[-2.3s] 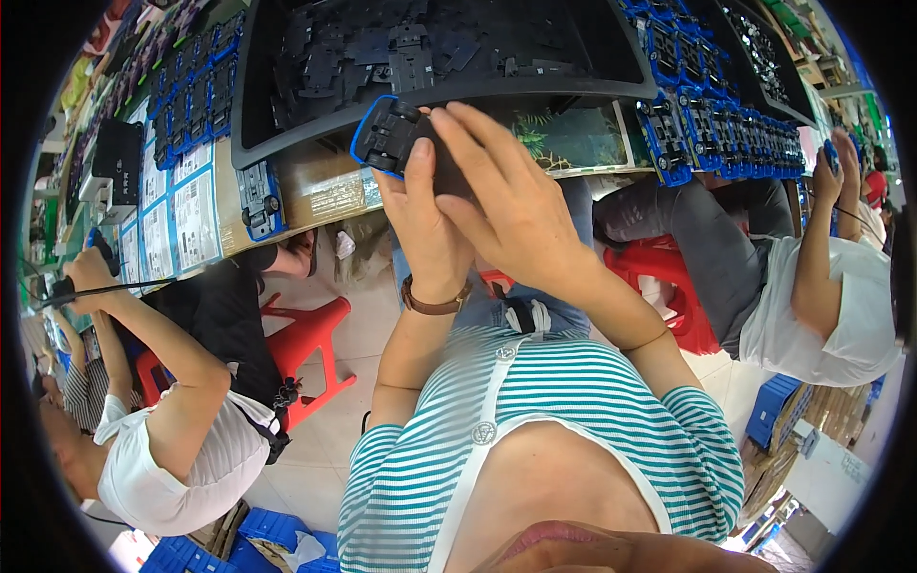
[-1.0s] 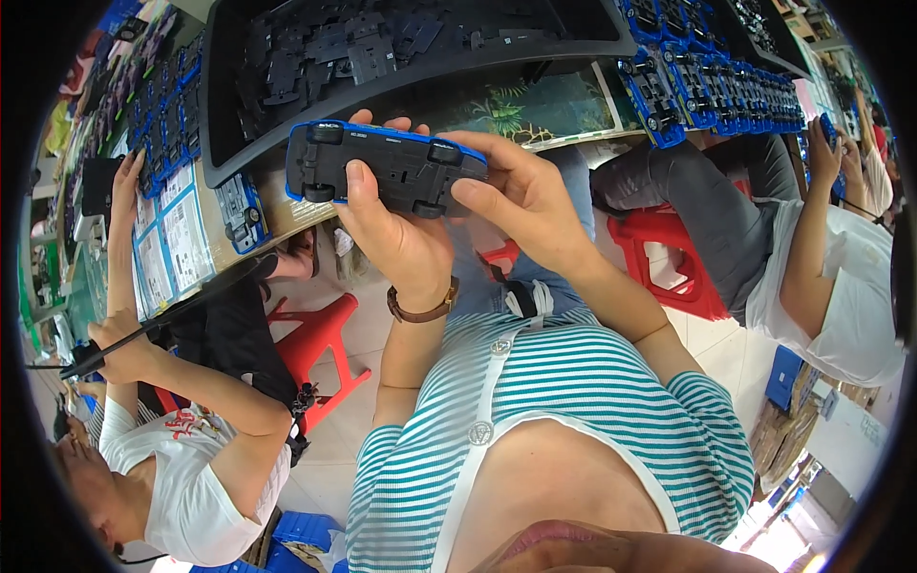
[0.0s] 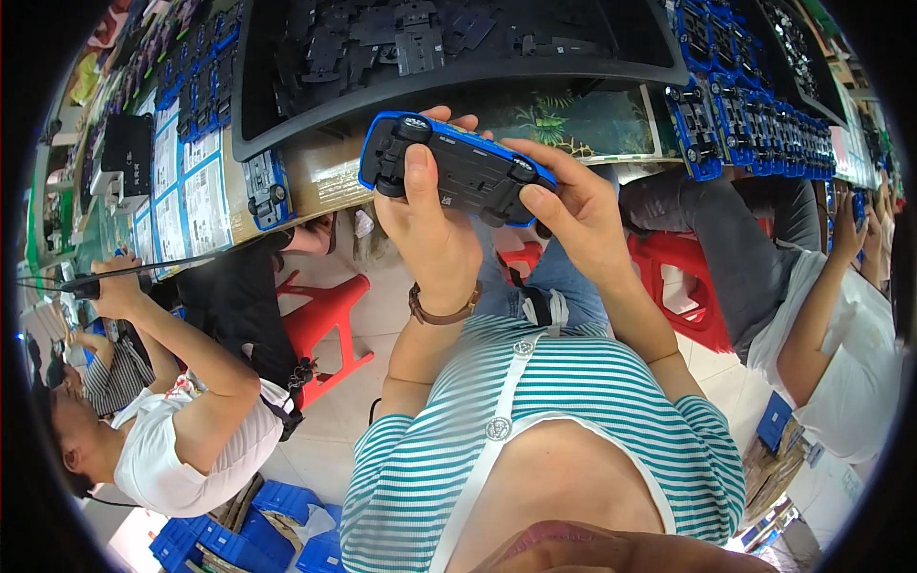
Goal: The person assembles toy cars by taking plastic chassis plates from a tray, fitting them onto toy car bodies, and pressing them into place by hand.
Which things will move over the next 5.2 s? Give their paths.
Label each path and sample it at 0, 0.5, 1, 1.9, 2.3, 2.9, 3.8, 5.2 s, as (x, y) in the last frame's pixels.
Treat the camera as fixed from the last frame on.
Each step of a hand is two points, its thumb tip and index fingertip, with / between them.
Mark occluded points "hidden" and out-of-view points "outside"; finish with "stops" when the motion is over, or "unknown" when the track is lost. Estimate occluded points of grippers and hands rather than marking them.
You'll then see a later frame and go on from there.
blue toy car body: (456, 170) (464, 169) (434, 173) (384, 191) (335, 204) hidden hidden hidden
black chassis plate: (456, 175) (464, 173) (434, 176) (384, 194) (334, 209) hidden hidden hidden
blue toy car body: (695, 129) (695, 129) (695, 129) (695, 129) (695, 129) (657, 153) (576, 204) (440, 202)
left hand: (415, 149)/(421, 118) (420, 157)/(421, 120) (402, 172)/(394, 142) (369, 213)/(346, 183) (309, 223)/(278, 204) (171, 128)/(172, 134) (505, 209)/(540, 151) (369, 198)/(416, 154)
right hand: (522, 193)/(509, 144) (521, 187)/(511, 147) (500, 199)/(497, 145) (465, 196)/(445, 163) (466, 234)/(447, 163) (675, 214)/(672, 194) (578, 272)/(633, 194) (538, 23)/(550, 9)

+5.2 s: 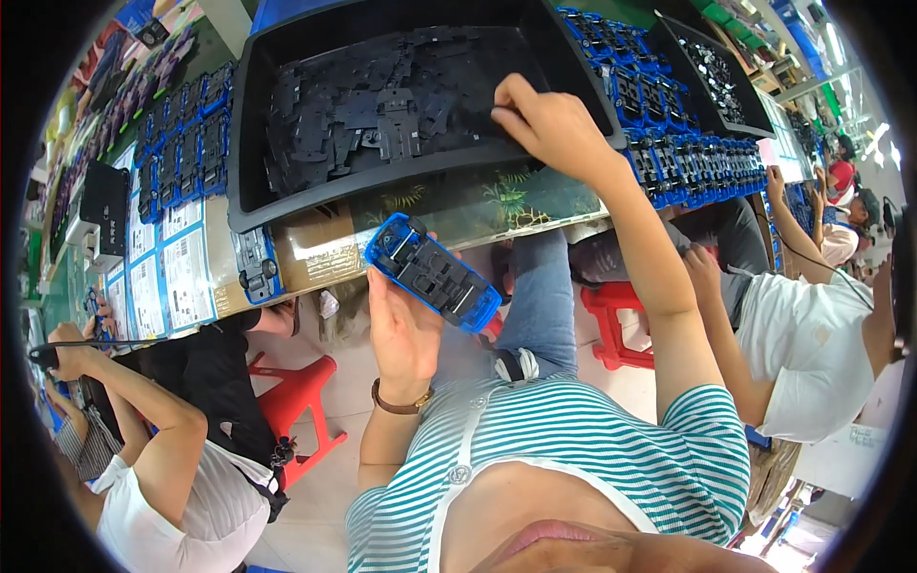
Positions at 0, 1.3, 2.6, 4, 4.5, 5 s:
blue toy car body: (433, 272) (444, 243) (485, 243) (502, 253) (477, 255) (411, 289)
black chassis plate: hidden (451, 236) (441, 245) (460, 254) (462, 249) (413, 268)
left hand: (366, 271)/(404, 231) (384, 255)/(415, 204) (410, 240)/(396, 205) (447, 252)/(411, 212) (403, 238)/(409, 207) (395, 277)/(381, 252)
right hand: (504, 109)/(513, 96) (469, 272)/(488, 220) (491, 269)/(485, 223) (517, 258)/(498, 231) (510, 265)/(506, 228) (463, 281)/(458, 238)

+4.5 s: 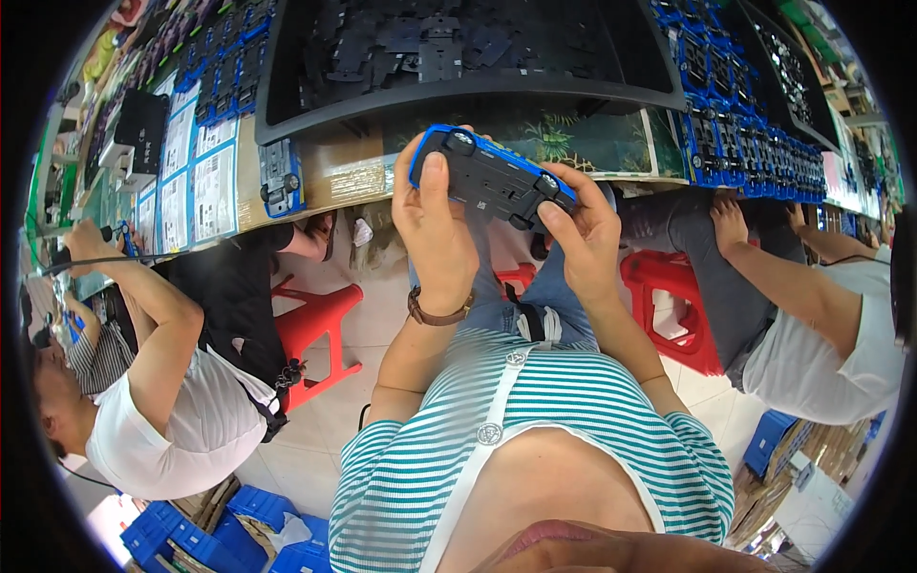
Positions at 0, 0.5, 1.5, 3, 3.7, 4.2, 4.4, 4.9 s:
blue toy car body: (493, 178) (437, 192) (196, 179) hidden hidden hidden hidden hidden
black chassis plate: (491, 182) (436, 195) (194, 182) hidden hidden hidden hidden hidden
blue toy car body: (698, 149) (698, 149) (698, 149) (689, 172) (419, 162) (445, 139) (466, 137) (484, 128)
black chassis plate: hidden hidden hidden hidden hidden (535, 25) (540, 38) (491, 119)
left hand: (426, 160)/(439, 131) (414, 202)/(405, 176) (194, 182)/(186, 171) (563, 146)/(635, 134) (334, 168)/(392, 111) (358, 141)/(424, 91) (375, 137)/(441, 88) (403, 146)/(464, 95)
right hand: (542, 209)/(544, 169) (488, 217)/(490, 172) (507, 266)/(493, 214) (674, 264)/(702, 254) (562, 20)/(588, 20) (547, 56)/outside (559, 88)/outside (504, 169)/(523, 87)

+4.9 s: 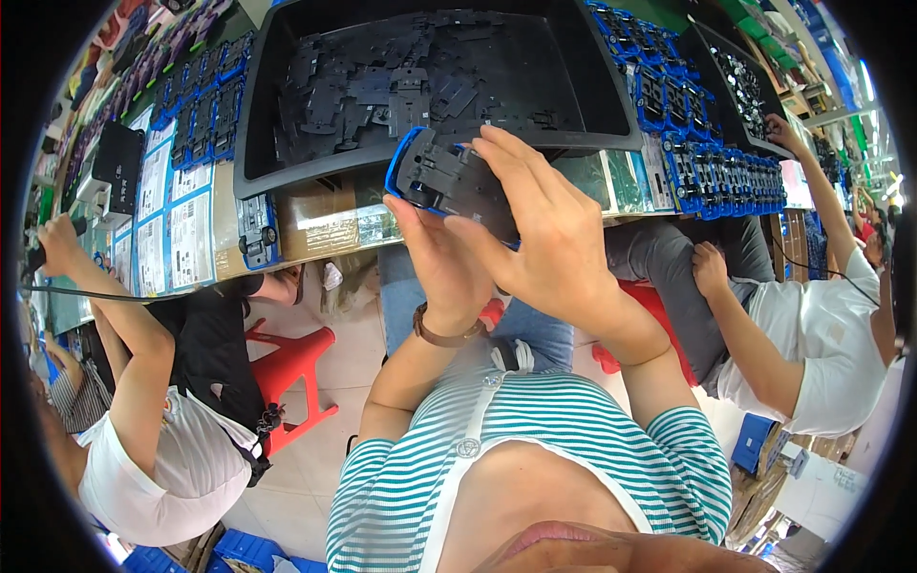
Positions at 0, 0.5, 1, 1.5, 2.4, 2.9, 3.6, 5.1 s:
blue toy car body: (451, 186) (435, 188) (439, 205) (437, 215) (467, 209) (252, 243) (220, 230) (226, 213)
black chassis plate: (458, 179) (437, 189) (434, 206) (429, 217) (463, 211) (251, 245) (219, 231) (226, 213)
blue toy car body: (681, 172) (681, 172) (681, 172) (681, 172) (681, 172) (681, 172) (681, 172) (406, 224)
left hand: (377, 205)/(432, 152) (429, 187)/(416, 150) (433, 203)/(394, 147) (439, 217)/(394, 154) (463, 210)/(447, 164) (248, 268)/(238, 253) (198, 205)/(190, 203) (327, 229)/(358, 179)
right hand: (471, 225)/(488, 149) (488, 233)/(490, 137) (512, 220)/(493, 185) (520, 224)/(497, 195) (509, 234)/(511, 192) (475, 273)/(468, 208) (656, 212)/(676, 202) (472, 33)/(474, 11)

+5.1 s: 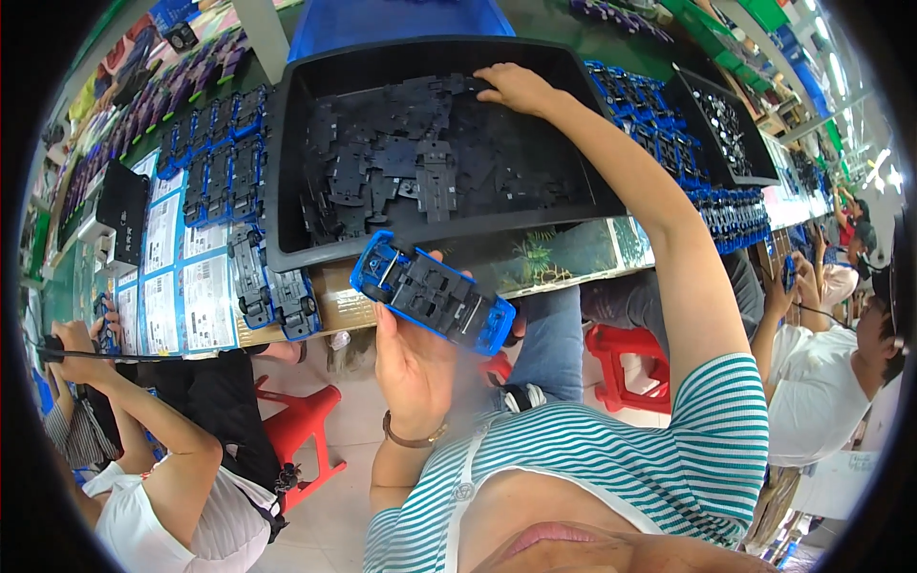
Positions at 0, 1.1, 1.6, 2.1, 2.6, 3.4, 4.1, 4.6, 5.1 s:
blue toy car body: (433, 292) (449, 256) (455, 256) (466, 260) (461, 264) (432, 270) (423, 274) (439, 277) (419, 284)
black chassis plate: hidden (502, 251) (475, 267) (491, 276) (500, 279) (482, 287) (454, 290) (477, 292) (463, 303)
left hand: (375, 307)/(399, 256) (406, 286)/(434, 230) (464, 280)/(451, 240) (484, 282)/(449, 240) (483, 279)/(470, 244) (461, 296)/(446, 264) (441, 301)/(416, 273) (451, 306)/(440, 268) (453, 313)/(424, 278)
right hand: (479, 97)/(479, 74) (551, 281)/(568, 213) (501, 305)/(520, 243) (526, 295)/(520, 248) (538, 291)/(541, 239) (554, 282)/(539, 233) (554, 365)/(561, 356) (554, 314)/(544, 260) (532, 302)/(515, 261)

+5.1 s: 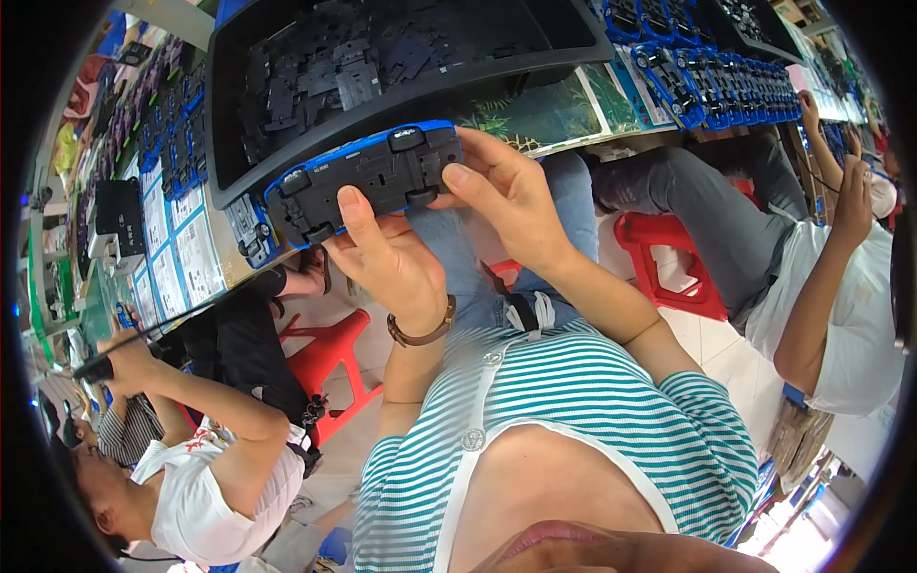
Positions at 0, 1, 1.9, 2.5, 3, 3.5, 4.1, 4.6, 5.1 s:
blue toy car body: (364, 182) (130, 232) hidden hidden hidden hidden hidden hidden hidden
black chassis plate: (365, 186) (129, 233) hidden hidden hidden hidden hidden hidden hidden
blue toy car body: (668, 86) (668, 86) (699, 84) (339, 142) (292, 193) (324, 179) (330, 150) (329, 154) (348, 160)
black chassis plate: hidden hidden hidden hidden hidden outside (344, 141) (343, 147) (357, 161)
left hand: (344, 199)/(326, 170) (145, 196)/(146, 209) (395, 194)/(416, 122) (306, 177)/(309, 133) (260, 224)/(260, 181) (273, 209)/(279, 159) (287, 195)/(312, 134) (337, 157)/(320, 137) (330, 164)/(304, 142)
right hand: (448, 170)/(434, 130) (550, 204)/(534, 192) (713, 136)/(721, 133) (444, 158)/(431, 113) outside/(369, 1) outside (388, 183)/(379, 101) (388, 185)/(370, 108) (433, 152)/(420, 115)

